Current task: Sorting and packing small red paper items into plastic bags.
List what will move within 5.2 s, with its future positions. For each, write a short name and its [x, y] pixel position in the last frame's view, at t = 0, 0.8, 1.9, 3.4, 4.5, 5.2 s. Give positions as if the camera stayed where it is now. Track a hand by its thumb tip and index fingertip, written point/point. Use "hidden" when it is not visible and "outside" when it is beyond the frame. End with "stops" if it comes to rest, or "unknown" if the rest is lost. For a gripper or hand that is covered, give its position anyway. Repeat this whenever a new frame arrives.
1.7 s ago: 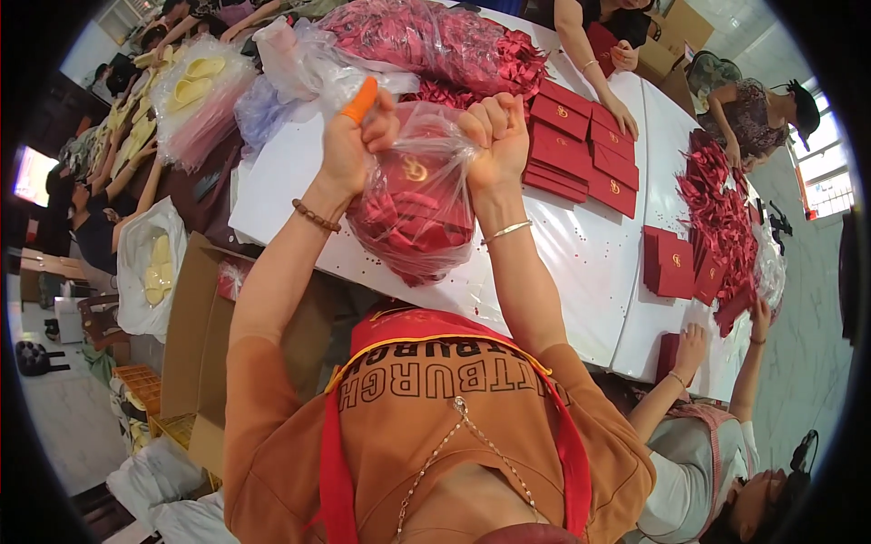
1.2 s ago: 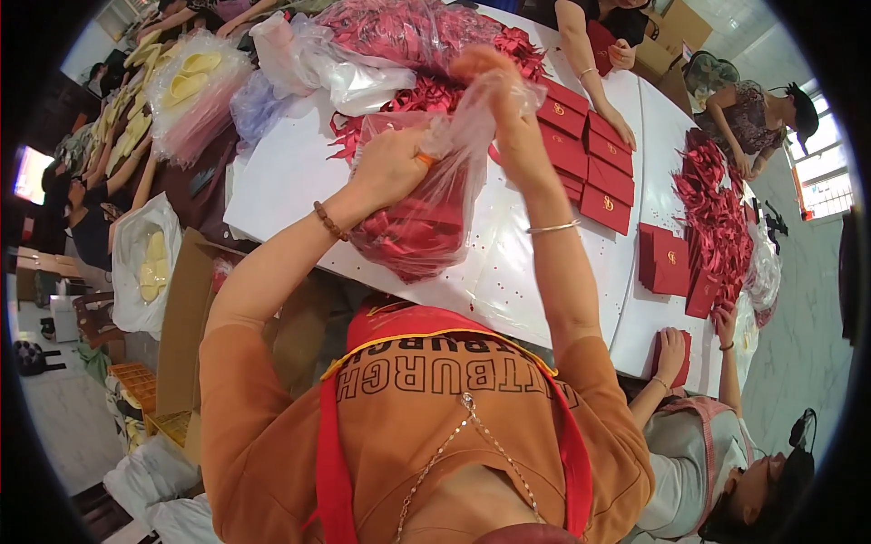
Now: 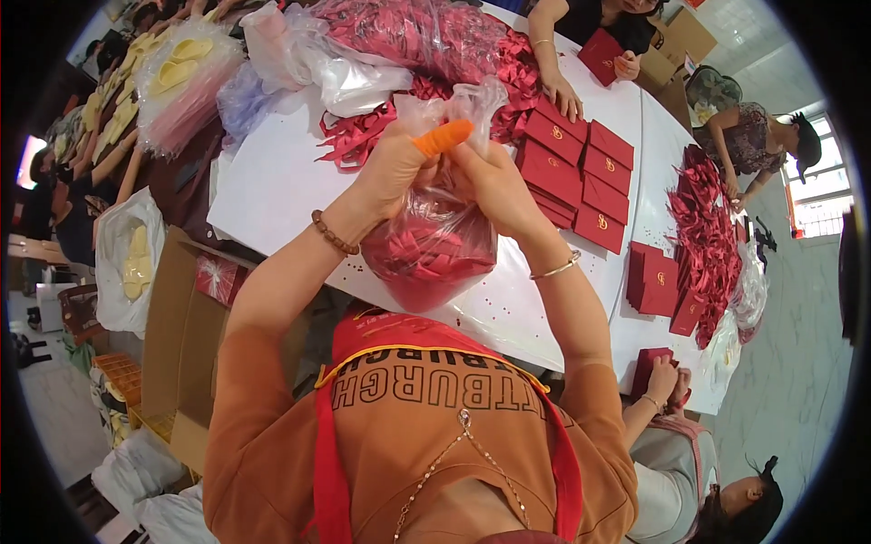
clear plastic bag of red paper envelopes: [430, 228] [435, 238] [430, 245] [423, 246] [425, 252] [415, 256]
left hand: [460, 118]/[464, 127] [439, 116]/[437, 133] [460, 118]/[494, 110] [423, 149]/[425, 143] [437, 201]/[448, 174] [445, 138]/[449, 148]
right hand: [457, 130]/[450, 163] [471, 146]/[481, 131] [449, 155]/[437, 155] [435, 172]/[430, 194] [443, 196]/[439, 180] [441, 192]/[439, 192]

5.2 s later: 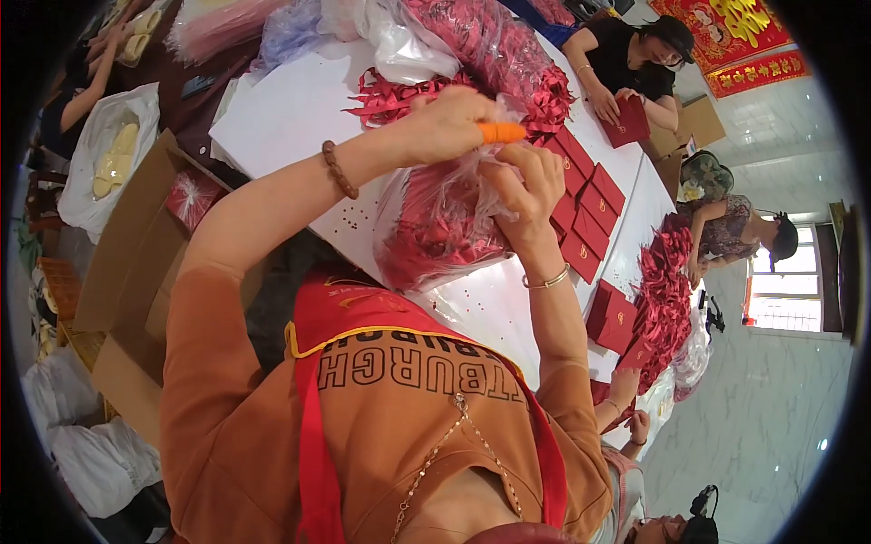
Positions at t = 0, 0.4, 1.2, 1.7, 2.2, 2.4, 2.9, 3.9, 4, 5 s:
clear plastic bag of red paper envelopes: [442, 220] [446, 223] [486, 233] [453, 218] [467, 217] [481, 235] [504, 275] [504, 254] [502, 252] [505, 260]
left hand: [509, 128]/[501, 138] [493, 96]/[492, 126] [506, 232]/[472, 221] [392, 223]/[362, 233] [394, 139]/[384, 186] [417, 161]/[392, 205] [501, 207]/[467, 225] [465, 212]/[434, 221] [464, 209]/[434, 219] [499, 233]/[476, 254]
right hand: [489, 170]/[493, 168] [484, 171]/[489, 162] [554, 209]/[523, 231] [525, 227]/[514, 262] [537, 235]/[519, 252] [534, 273]/[512, 284] [513, 303]/[501, 315] [553, 275]/[539, 276] [546, 276]/[534, 271] [499, 266]/[503, 246]

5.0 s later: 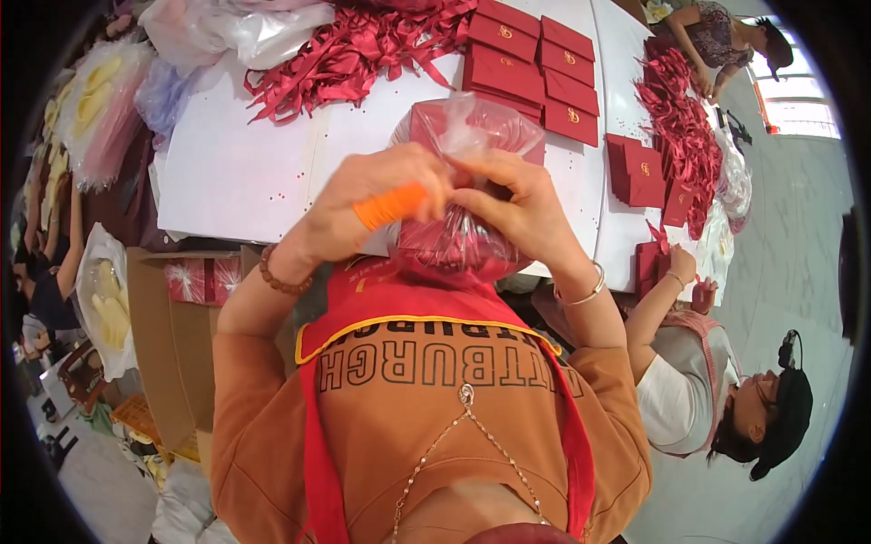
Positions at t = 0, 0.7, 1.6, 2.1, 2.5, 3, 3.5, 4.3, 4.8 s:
clear plastic bag of red paper envelopes: [463, 188] [466, 200] [460, 203] [453, 202] [457, 200] [461, 203] [465, 184] [402, 172] [402, 169]
left hand: [416, 180]/[414, 211] [456, 159]/[465, 150] [444, 179]/[450, 173] [454, 158]/[468, 146] [454, 175]/[459, 165] [457, 170]/[460, 157] [408, 96]/[418, 94] [360, 124]/[334, 135] [371, 157]/[348, 107]
right hand: [462, 196]/[456, 170] [465, 193]/[462, 179] [475, 202]/[483, 191] [484, 178]/[482, 163] [484, 179]/[493, 172] [482, 182]/[500, 185] [513, 260]/[539, 222] [484, 159]/[466, 153] [448, 118]/[475, 94]

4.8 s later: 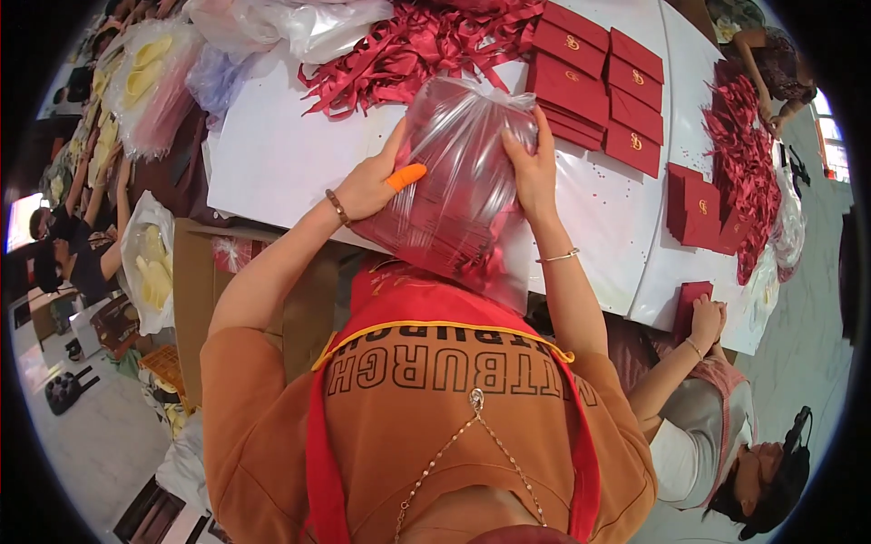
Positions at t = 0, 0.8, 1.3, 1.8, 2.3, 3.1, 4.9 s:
clear plastic bag of red paper envelopes: [452, 184] [449, 177] [447, 172] [454, 172] [450, 178] [442, 171] [489, 167]
left hand: [420, 170]/[401, 116] [435, 64]/[441, 72] [413, 54]/[443, 63] [430, 57]/[449, 61] [349, 137]/[380, 138] [366, 130]/[386, 131] [365, 136]/[372, 126]
right hand: [502, 136]/[533, 111] [534, 114]/[541, 105] [549, 117]/[538, 106] [553, 130]/[547, 116] [538, 215]/[533, 197] [541, 198]/[520, 178] [526, 247]/[527, 245]

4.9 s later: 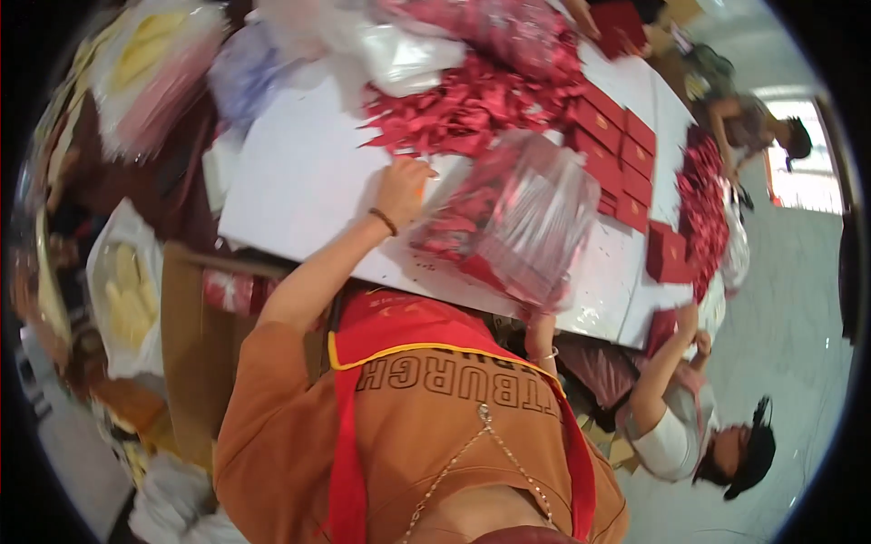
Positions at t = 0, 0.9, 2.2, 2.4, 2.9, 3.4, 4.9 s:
clear plastic bag of red paper envelopes: [514, 220] [493, 242] [498, 219] hidden hidden hidden [490, 199]
thin wooden skewer: hidden [397, 141] [363, 167] [420, 193] [450, 198] [481, 162] [451, 240]
pile of loose red ribbons: [463, 109] [500, 97] [538, 119] stops
left hand: [427, 183]/[435, 175] [481, 70]/[474, 51] [353, 195]/[361, 182] [391, 195]/[396, 190] [427, 199]/[428, 195] [457, 156]/[457, 154] [420, 260]/[432, 245]
right hand: [549, 293]/[542, 289] [553, 295]/[539, 288] [493, 255]/[517, 200] unknown

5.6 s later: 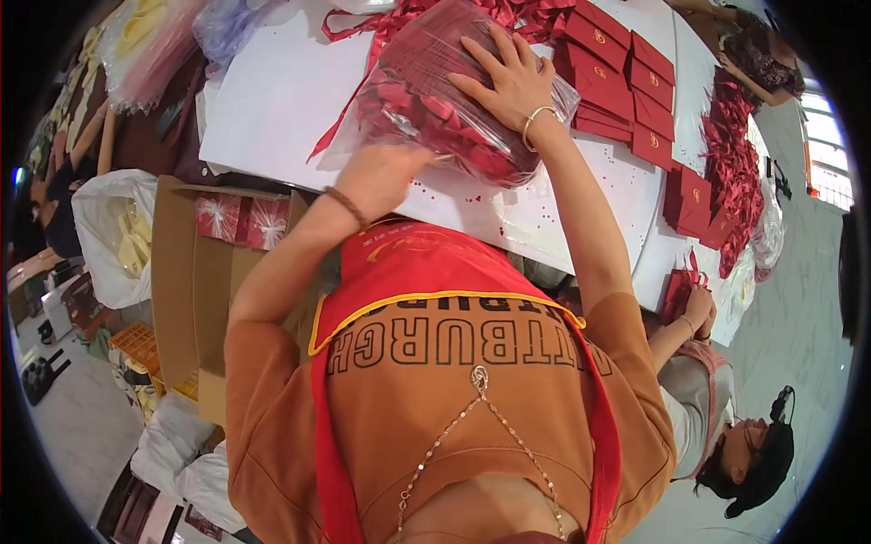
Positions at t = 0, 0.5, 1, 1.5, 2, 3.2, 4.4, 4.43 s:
clear plastic bag of red paper envelopes: [456, 95] [462, 91] [468, 100] [482, 142] [484, 152] [489, 164] [480, 138] [480, 140]
thin wooden skewer: [440, 158] [416, 102] [394, 54] hidden hidden hidden hidden hidden
left hand: [408, 173]/[417, 164] [350, 73]/[355, 71] [372, 82]/[372, 83] [371, 90]/[370, 82] [426, 61]/[433, 55] [469, 113]/[481, 86] [431, 75]/[433, 84] [442, 79]/[441, 80]
right hand: [462, 81]/[469, 41] [538, 75]/[548, 68] [528, 74]/[538, 69] [546, 119]/[552, 117] [567, 152]/[572, 145] [570, 159]/[566, 150] [570, 110]/[577, 113] [565, 107]/[573, 109]

